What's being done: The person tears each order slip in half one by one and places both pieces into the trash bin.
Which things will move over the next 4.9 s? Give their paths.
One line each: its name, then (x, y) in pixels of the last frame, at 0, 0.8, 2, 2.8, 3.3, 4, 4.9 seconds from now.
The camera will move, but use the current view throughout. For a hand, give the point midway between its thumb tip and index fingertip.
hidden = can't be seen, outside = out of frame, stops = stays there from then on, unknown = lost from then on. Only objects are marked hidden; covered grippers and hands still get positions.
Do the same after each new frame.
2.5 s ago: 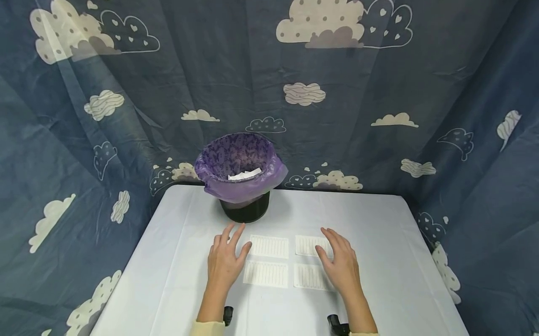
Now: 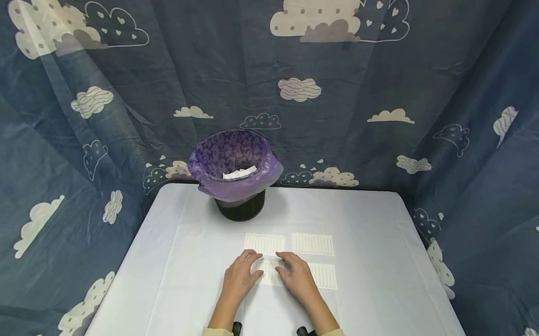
white lined order slip: (266, 274) (266, 274) (266, 274) (271, 272) (279, 265) (288, 260) (287, 261)
left hand: (270, 262) (271, 263) (271, 268) (277, 261) (284, 254) (293, 248) (293, 248)
right hand: (283, 259) (278, 263) (275, 266) (280, 261) (287, 254) (296, 249) (294, 249)

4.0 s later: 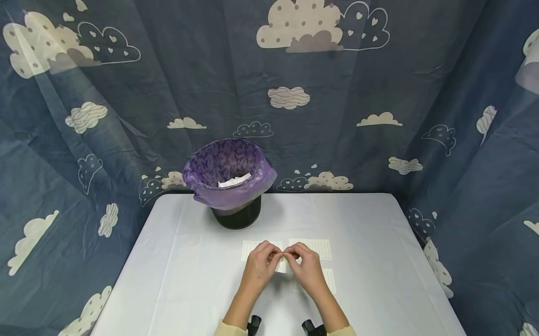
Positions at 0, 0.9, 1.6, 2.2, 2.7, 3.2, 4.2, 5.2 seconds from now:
white lined order slip: (282, 264) (282, 265) (281, 266) (282, 266) (281, 266) (281, 266) (279, 264) (268, 262)
left hand: (289, 252) (289, 253) (288, 253) (287, 254) (284, 253) (283, 252) (278, 252) (272, 250)
right hand: (291, 253) (290, 253) (290, 253) (290, 253) (292, 253) (294, 252) (299, 252) (302, 251)

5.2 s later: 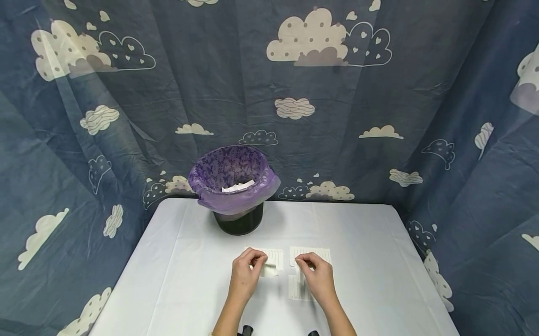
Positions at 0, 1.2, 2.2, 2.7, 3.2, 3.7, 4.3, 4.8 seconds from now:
white lined order slip: (269, 268) (256, 246) (237, 206) (232, 191) (233, 183) (238, 179) (235, 179) hidden
left hand: (275, 256) (258, 233) (237, 198) (231, 185) (231, 180) (236, 181) stops
right hand: (304, 258) (300, 237) (276, 192) (266, 174) (261, 169) (260, 169) (251, 175) (251, 174)

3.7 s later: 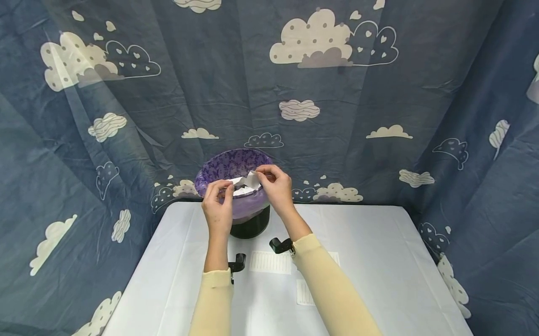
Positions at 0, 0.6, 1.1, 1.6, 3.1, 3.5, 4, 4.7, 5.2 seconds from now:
left hand: (240, 184) (242, 182) (243, 182) (251, 189) (290, 227) (297, 237) (301, 244) (310, 258) (320, 271)
right hand: (265, 172) (256, 179) (256, 178) (271, 180) (314, 228) (324, 241) (332, 255) (337, 267) (336, 273)

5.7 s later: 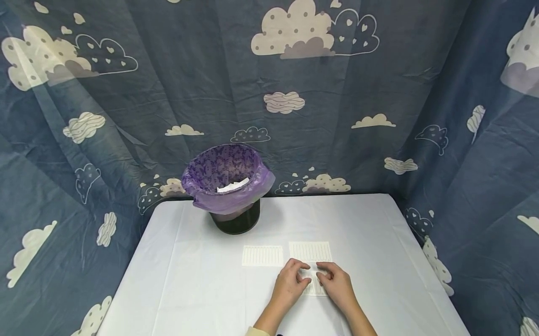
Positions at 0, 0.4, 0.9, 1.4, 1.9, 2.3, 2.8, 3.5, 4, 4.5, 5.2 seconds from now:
white lined order slip: (313, 284) (313, 284) (313, 284) (313, 284) (313, 284) (313, 286) (307, 285) (301, 275) (296, 270) (292, 266) (286, 260)
left hand: (316, 273) (317, 277) (318, 278) (317, 276) (318, 277) (317, 276) (313, 273) (306, 263) (302, 259) (299, 255) (294, 249)
right hand: (325, 267) (324, 268) (323, 270) (322, 272) (322, 273) (321, 273) (315, 274) (309, 263) (304, 259) (301, 254) (296, 248)

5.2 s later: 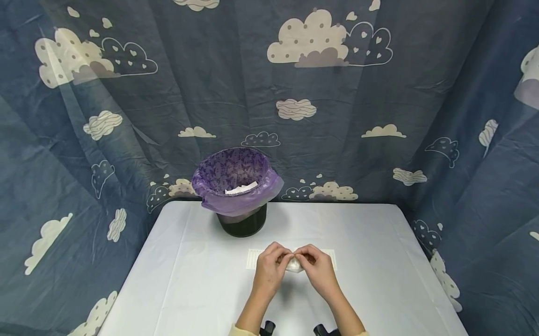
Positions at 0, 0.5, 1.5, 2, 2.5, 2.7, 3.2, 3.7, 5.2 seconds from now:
white lined order slip: (294, 264) (293, 262) (294, 259) (295, 258) (295, 257) (295, 257) (295, 256) (294, 255) (277, 248)
left hand: (301, 254) (300, 251) (300, 249) (301, 249) (299, 247) (299, 246) (297, 245) (295, 244) (277, 238)
right hand: (302, 253) (301, 250) (303, 247) (305, 246) (307, 245) (308, 245) (310, 246) (311, 246) (319, 248)

